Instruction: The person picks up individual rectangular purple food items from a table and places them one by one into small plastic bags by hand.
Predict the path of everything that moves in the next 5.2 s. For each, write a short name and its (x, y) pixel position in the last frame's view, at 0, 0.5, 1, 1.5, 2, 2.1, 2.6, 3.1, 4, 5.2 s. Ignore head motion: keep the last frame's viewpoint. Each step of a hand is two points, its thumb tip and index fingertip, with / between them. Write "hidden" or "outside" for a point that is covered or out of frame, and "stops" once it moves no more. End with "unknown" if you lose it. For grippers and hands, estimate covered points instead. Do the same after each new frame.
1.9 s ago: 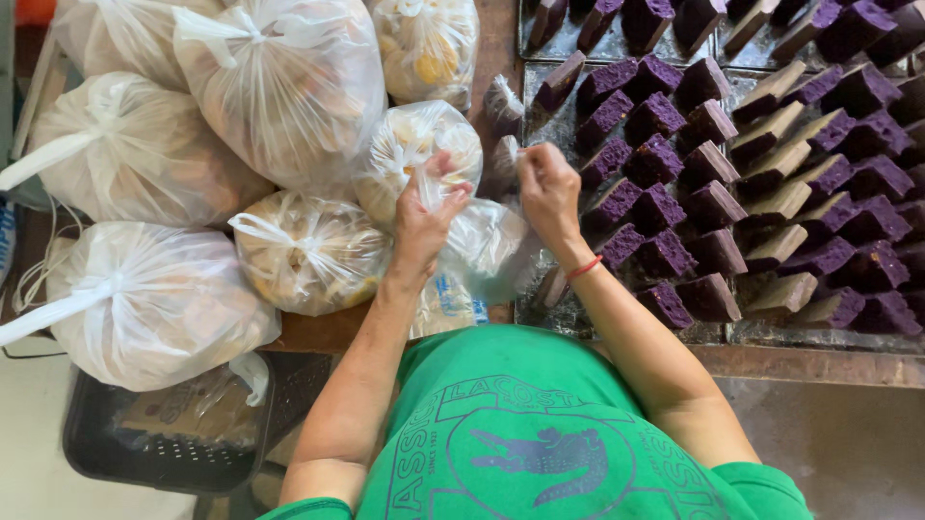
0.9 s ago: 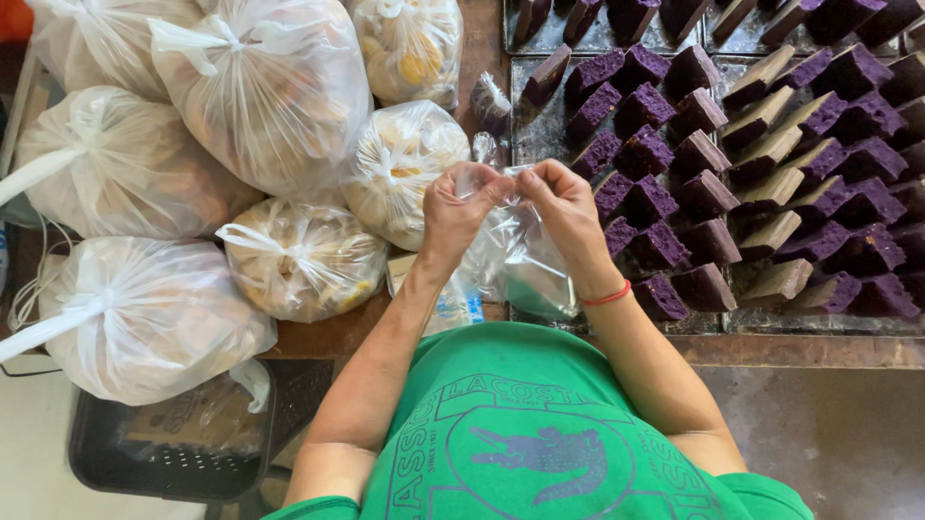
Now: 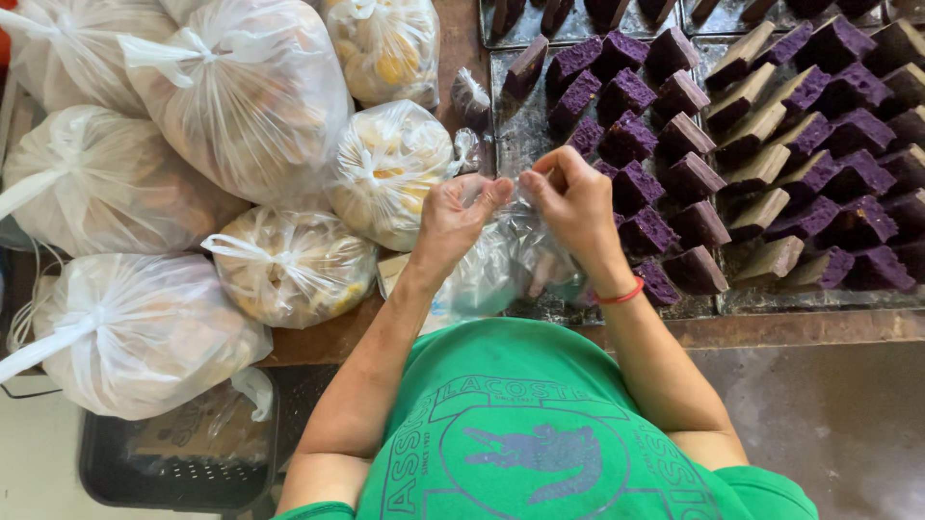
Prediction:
purple cake slice: hidden hidden (548, 157) (533, 172) (521, 185) (523, 189) (531, 233) (534, 176) (540, 148) (517, 192)
small clear plastic bag: (535, 238) (508, 244) (516, 208) (510, 196) (518, 180) (520, 182) (529, 216) (534, 169) (540, 148) (520, 189)
bunch of clear plastic bags: (477, 274) (470, 280) (481, 267) (482, 258) (489, 264) (490, 263) (462, 254) (480, 239) (512, 267) (444, 277)
left hand: (506, 187)/(506, 194) (454, 190)/(452, 178) (505, 204)/(507, 172) (508, 194)/(508, 141) (516, 190)/(529, 134) (514, 190)/(530, 135) (513, 172)/(505, 167) (534, 168)/(541, 149) (505, 185)/(502, 175) (472, 150)/(474, 145)
right hand: (523, 171)/(535, 183) (523, 180)/(527, 178) (560, 161)/(556, 147) (534, 188)/(556, 155) (533, 196)/(541, 166) (535, 195)/(545, 193) (569, 163)/(567, 172) (496, 192)/(502, 167) (558, 159)/(550, 147) (567, 148)/(563, 139)

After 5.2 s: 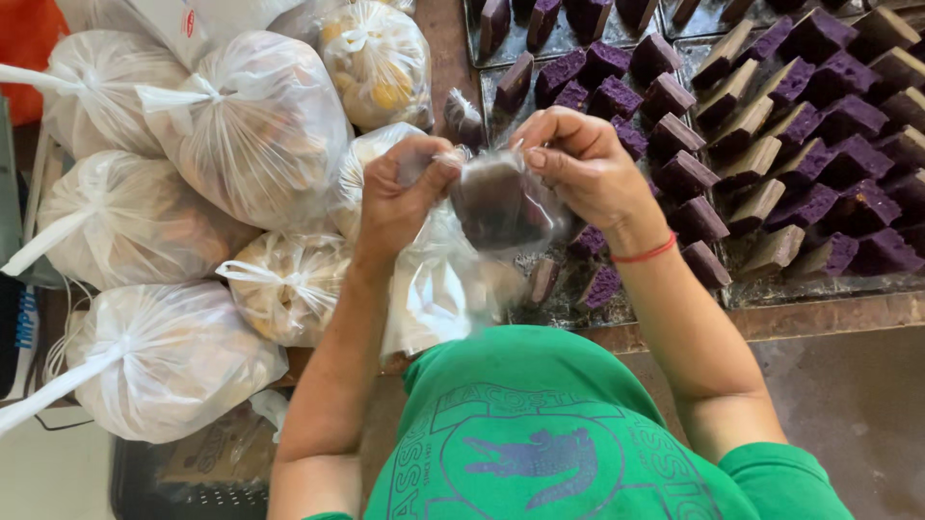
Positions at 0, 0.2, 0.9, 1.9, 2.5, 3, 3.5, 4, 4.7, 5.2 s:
purple cake slice: (494, 199) (493, 187) (507, 226) (486, 235) (446, 146) (422, 127) stops
small clear plastic bag: (497, 196) (493, 180) (504, 219) (485, 224) (442, 135) (422, 124) stops
small clear plastic bag: hidden hidden hidden hidden hidden (490, 209) (500, 223) (486, 252) (497, 247) (479, 207)
bunch of clear plastic bags: (434, 286) (432, 238) (462, 290) (465, 296) (431, 295) (435, 274) (451, 283) (449, 284) (456, 285) (436, 294)
left hand: (450, 164)/(453, 159) (467, 136)/(459, 128) (496, 194)/(501, 202) (457, 202)/(460, 199) (435, 210)/(429, 207) (454, 162)/(452, 153) (459, 184)/(458, 201) (458, 193)/(470, 205) (454, 196)/(454, 193) (445, 219)/(453, 184)
right hand: (537, 155)/(533, 147) (518, 160)/(517, 158) (498, 177)/(490, 173) (488, 201)/(488, 196) (468, 103)/(461, 105) (505, 167)/(500, 173) (512, 165)/(512, 172) (490, 195)/(492, 194) (522, 189)/(517, 190) (509, 137)/(508, 133)

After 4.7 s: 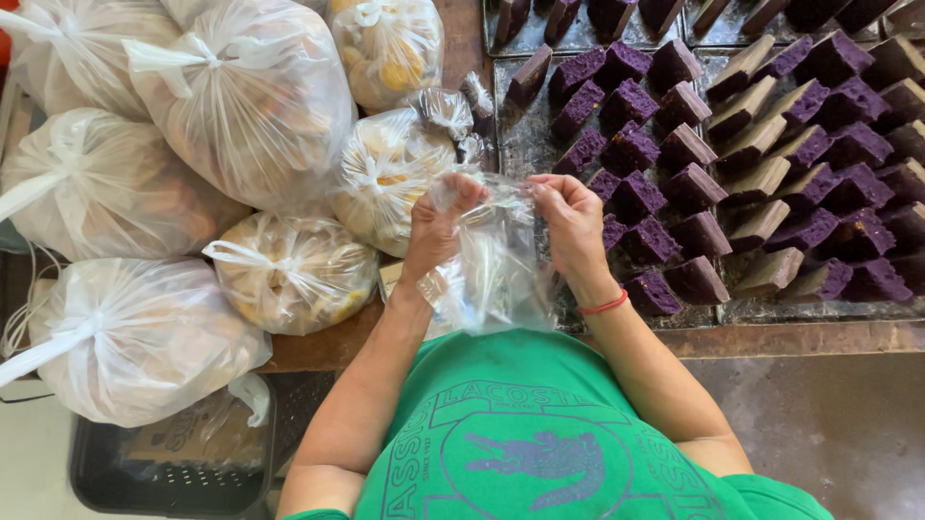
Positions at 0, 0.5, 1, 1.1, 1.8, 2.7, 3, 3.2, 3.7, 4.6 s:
purple cake slice: (529, 77) (529, 77) (525, 66) (530, 71) (542, 155) (521, 160) (513, 173) (513, 197) (538, 189) (571, 204)
small clear plastic bag: (509, 246) (493, 202) (507, 189) (513, 166) (526, 171) (520, 157) (513, 165) (514, 183) (535, 177) (553, 191)
bunch of clear plastic bags: (465, 282) (441, 288) (442, 257) (455, 247) (493, 255) (486, 273) (458, 266) (455, 270) (466, 267) (470, 263)
left hand: (471, 189)/(471, 186) (456, 211)/(468, 175) (484, 175)/(487, 160) (492, 161)/(497, 148) (516, 166)/(526, 110) (496, 185)/(517, 132) (473, 180)/(490, 133) (485, 184)/(493, 139) (509, 190)/(513, 139) (488, 160)/(495, 162)
right hand: (538, 187)/(532, 187) (528, 131)/(527, 126) (546, 64)/(548, 50) (559, 76)/(559, 64) (542, 154)/(561, 140) (518, 168)/(533, 166) (547, 182)/(565, 180) (548, 183)/(551, 178) (579, 167)/(588, 163) (605, 154)/(585, 141)

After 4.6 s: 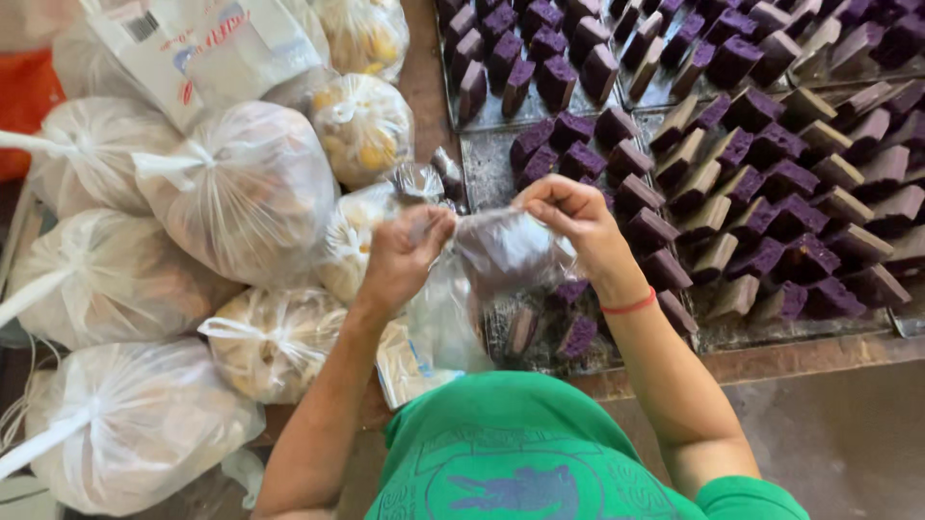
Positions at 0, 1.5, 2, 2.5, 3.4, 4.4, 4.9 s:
purple cake slice: (504, 251) (515, 325) (516, 292) (487, 287) (433, 140) (423, 137) (423, 137)
small clear plastic bag: (507, 248) (512, 321) (504, 283) (483, 277) (433, 128) (423, 130) (423, 130)
bunch of clear plastic bags: (445, 318) (435, 372) (446, 338) (454, 347) (437, 354) (439, 340) (448, 354)
left hand: (452, 228)/(459, 230) (495, 297)/(499, 310) (490, 281)/(498, 257) (480, 254)/(486, 254) (467, 283)/(468, 267) (457, 250)/(469, 257) (452, 261)/(449, 242)
right hand: (542, 214)/(526, 206) (502, 276)/(499, 272) (511, 254)/(509, 258) (503, 256)/(493, 244) (440, 123)/(441, 119) (498, 268)/(497, 276) (498, 284)/(500, 282)

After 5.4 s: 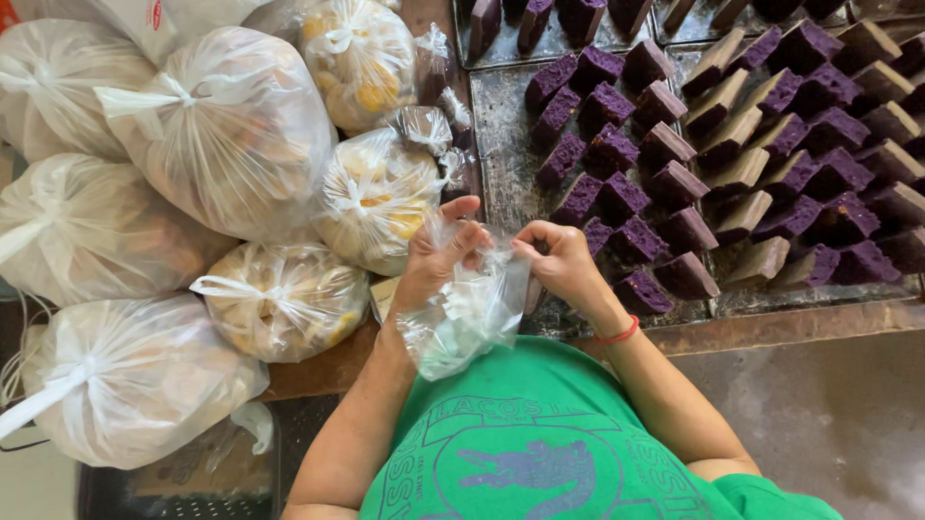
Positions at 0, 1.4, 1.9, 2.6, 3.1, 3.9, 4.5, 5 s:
purple cake slice: (561, 159) (534, 198) (515, 189) (514, 192) (523, 179) (528, 237) (510, 227) (478, 191)
small clear plastic bag: (491, 286) (514, 206) (511, 189) (511, 177) (527, 170) (525, 231) (505, 218) (477, 187)
bunch of clear plastic bags: (451, 321) (475, 280) (459, 275) (454, 273) (461, 264) (446, 305) (475, 305) (445, 280)
left hand: (476, 233)/(477, 204) (506, 191)/(520, 152) (501, 199)/(512, 142) (493, 191)/(500, 143) (498, 177)/(497, 165) (509, 209)/(518, 217) (497, 196)/(504, 195) (451, 183)/(448, 181)
right hand: (514, 245)/(515, 252) (538, 216)/(541, 163) (535, 200)/(539, 160) (529, 200)/(545, 198) (552, 174)/(551, 183) (512, 190)/(509, 189) (502, 204)/(499, 190) (503, 141)/(503, 146)

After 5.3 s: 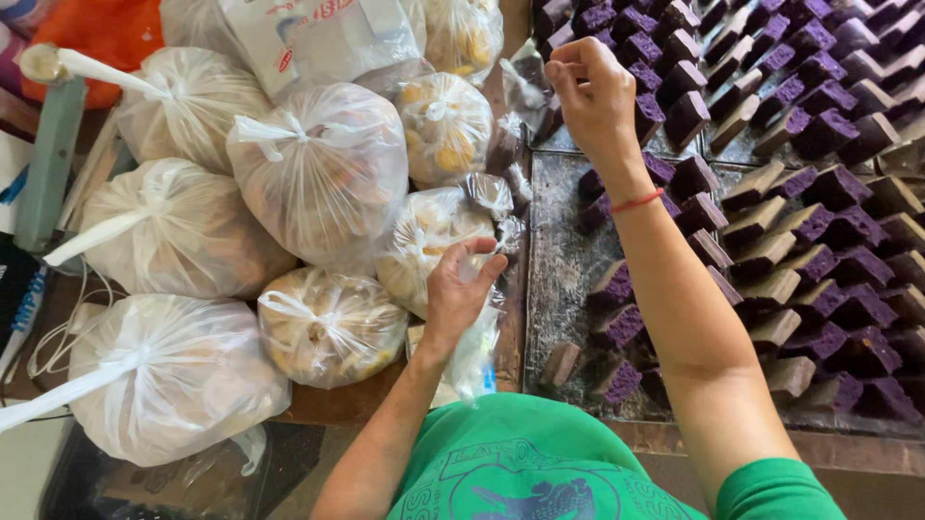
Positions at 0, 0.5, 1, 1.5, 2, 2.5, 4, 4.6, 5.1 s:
purple cake slice: (532, 104) (505, 121) (505, 121) (505, 121) hidden hidden hidden hidden hidden
purple cake slice: (561, 364) (561, 364) (561, 364) (561, 364) hidden hidden (571, 292) (577, 287) (552, 287)
small clear plastic bag: (528, 92) (507, 118) (507, 118) (507, 118) hidden hidden hidden hidden hidden
small clear plastic bag: hidden (525, 295) (550, 304) (531, 325) (526, 341) (530, 337) (520, 300) (551, 309) (547, 281)
bunch of clear plastic bags: (471, 347) (507, 321) (505, 321) (516, 372) (505, 377) (512, 376) (482, 367) (490, 364) (481, 368)
left hand: (504, 257)/(490, 242) (512, 202)/(518, 194) (530, 257)/(526, 257) (522, 267)/(518, 252) (520, 279)/(525, 281) (514, 278)/(519, 277) (531, 305)/(535, 270) (541, 321)/(569, 274) (532, 303)/(559, 254)
right hand: (556, 61)/(557, 63) (548, 266)/(542, 266) (579, 252)/(576, 247) (562, 265)/(551, 272) (538, 280)/(559, 281) (543, 283)/(548, 283) (578, 302)/(604, 280) (563, 291)/(578, 274) (559, 294)/(566, 287)

